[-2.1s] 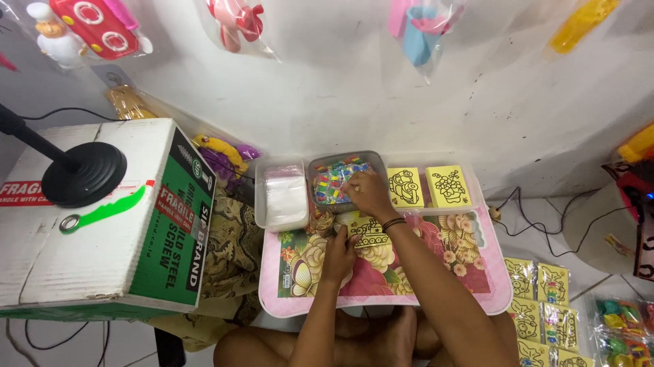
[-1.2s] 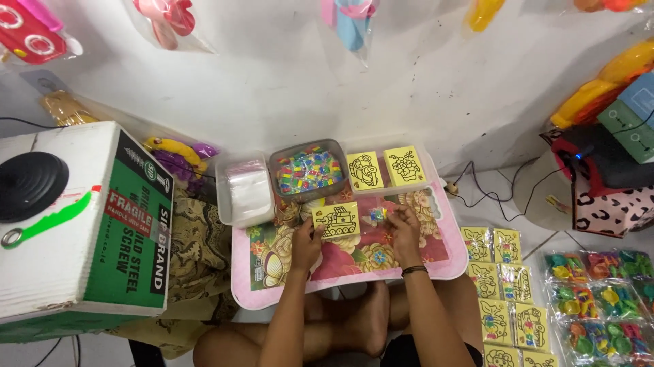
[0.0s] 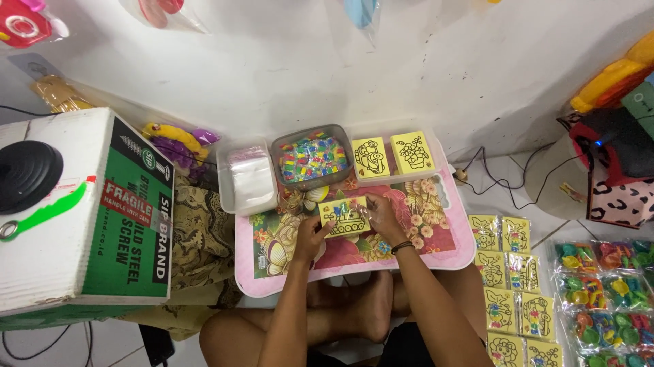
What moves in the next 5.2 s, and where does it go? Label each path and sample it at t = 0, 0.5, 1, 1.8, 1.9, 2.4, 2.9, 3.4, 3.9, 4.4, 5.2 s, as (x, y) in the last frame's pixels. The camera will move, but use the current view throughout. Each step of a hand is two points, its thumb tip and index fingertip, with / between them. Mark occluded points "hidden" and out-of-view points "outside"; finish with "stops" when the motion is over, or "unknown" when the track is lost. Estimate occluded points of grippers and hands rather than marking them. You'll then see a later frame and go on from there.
small packet of colored sand: (341, 211) (338, 215) (339, 214) (332, 213) (333, 214) (331, 215) (331, 214) (331, 212) (329, 204) stops
left hand: (335, 214)/(330, 230) (335, 220)/(333, 218) (339, 219)/(326, 234) (335, 215)/(319, 238) (334, 215)/(319, 237) (336, 215)/(322, 237) (332, 211)/(323, 234) (329, 209)/(322, 232) (329, 204)/(333, 211) (329, 202)/(321, 199) (331, 203)/(321, 196)
right hand: (351, 208)/(357, 207) (353, 215)/(354, 215) (354, 213)/(355, 213) (349, 213)/(352, 212) (350, 214)/(352, 212) (350, 216)/(352, 212) (351, 212)/(352, 209) (347, 215)/(349, 207) (348, 205)/(351, 197) (352, 205)/(353, 195) (345, 198)/(363, 191)

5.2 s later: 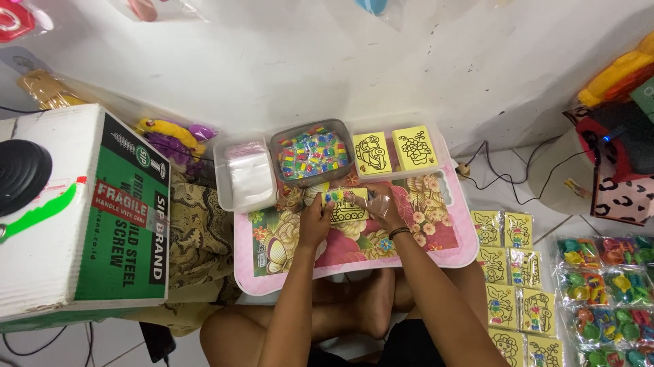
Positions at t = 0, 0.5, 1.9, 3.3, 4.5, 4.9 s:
yellow card with tank drawing: (345, 206) (345, 207) (341, 205) (332, 209) stops
small packet of colored sand: (333, 197) (331, 198) hidden (315, 202) stops
left hand: (332, 200)/(322, 192) (330, 198)/(320, 194) (317, 214)/(314, 203) (318, 205)/(318, 206) (320, 201)/(318, 213) (321, 201)/(317, 214)
right hand: (346, 195)/(365, 188) (349, 196)/(353, 194) (283, 217)/(287, 196) (374, 180)/(376, 179) (389, 187)/(390, 193) (389, 189)/(392, 194)

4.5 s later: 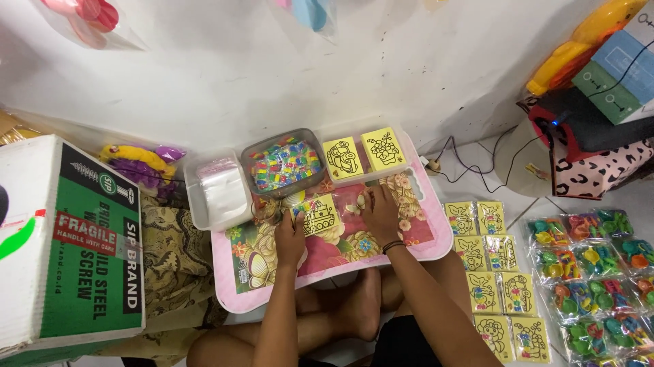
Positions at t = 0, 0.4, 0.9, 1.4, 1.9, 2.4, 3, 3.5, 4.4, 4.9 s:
right hand: (366, 191)/(368, 197) (366, 193)/(369, 197) (367, 194)/(370, 198) (364, 194)/(367, 198) (367, 194)/(368, 193) (376, 194)/(373, 181) (361, 199)/(363, 188) (365, 193)/(364, 193) (367, 195)/(371, 200) (370, 191)/(374, 198)

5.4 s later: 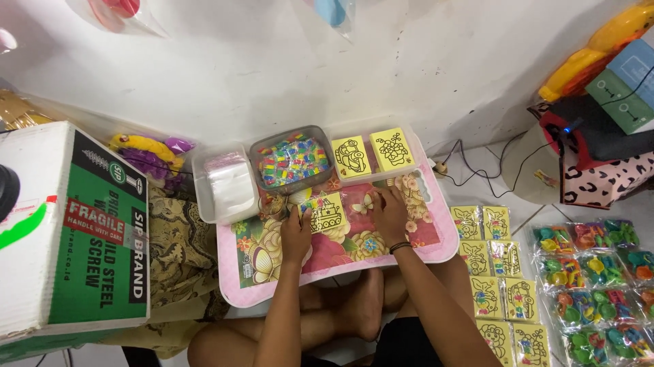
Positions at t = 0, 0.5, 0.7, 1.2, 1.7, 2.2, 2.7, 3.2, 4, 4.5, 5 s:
yellow card with tank drawing: (323, 212) (324, 212) (324, 212) (323, 210) (320, 210) (320, 210) (325, 209) (342, 213) (330, 205) stops
small packet of colored sand: (307, 207) (307, 206) (307, 206) (305, 206) (301, 207) (301, 208) (304, 210) (329, 218) stops
clear plastic bag: (362, 204) (375, 199) (369, 199) (362, 203) (352, 207) (349, 204) (350, 198) (352, 205) (337, 204) stops
left hand: (307, 207)/(306, 220) (308, 207)/(308, 217) (308, 206)/(308, 217) (303, 207)/(309, 219) (301, 206)/(308, 217) (301, 207)/(307, 214) (304, 208)/(312, 217) (335, 225)/(333, 225) (334, 210)/(325, 226) (336, 215)/(317, 200) (339, 218)/(323, 203)
right hand: (371, 192)/(373, 194) (379, 195)/(394, 185) (382, 196)/(394, 188) (369, 198)/(361, 198) (354, 210)/(352, 210) (351, 215)/(346, 212) (348, 216)/(370, 184) (363, 207)/(383, 180) (358, 208)/(356, 201) (352, 216)/(350, 209) (349, 217)/(351, 214)

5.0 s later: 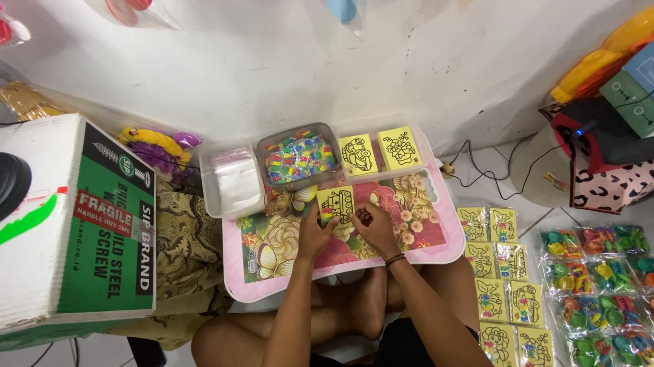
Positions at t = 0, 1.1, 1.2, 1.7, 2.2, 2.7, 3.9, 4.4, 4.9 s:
small packet of colored sand: (327, 215) (334, 218) (334, 218) (337, 220) (336, 220) (335, 221) stops
left hand: (341, 217)/(325, 202) (333, 212)/(331, 210) (326, 211)/(329, 209) (328, 211)/(329, 211) (325, 211)/(328, 214) (324, 210)/(327, 214) (324, 211)/(327, 215) (326, 213)/(328, 216) (328, 214)/(322, 200)
right hand: (351, 216)/(353, 213) (359, 208)/(357, 207) (361, 207)/(358, 206) (361, 208)/(358, 205) (361, 206)/(358, 205) (358, 208)/(357, 207) (364, 207)/(377, 183) stops

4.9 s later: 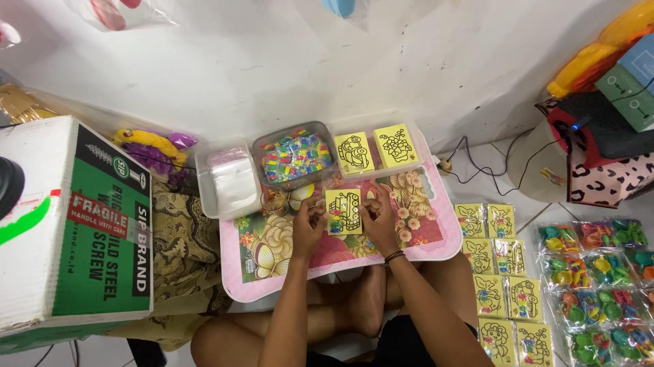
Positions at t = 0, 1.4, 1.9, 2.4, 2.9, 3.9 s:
small packet of colored sand: (334, 224) (332, 212) (331, 211) (332, 212) hidden hidden
left hand: (327, 213)/(321, 199) (339, 221)/(322, 191) (339, 217)/(319, 188) (344, 214)/(320, 189) stops
right hand: (362, 206)/(373, 181) (352, 222)/(357, 188) (350, 223)/(354, 187) (357, 219)/(357, 187) (352, 223)/(355, 188) (349, 221)/(353, 188)

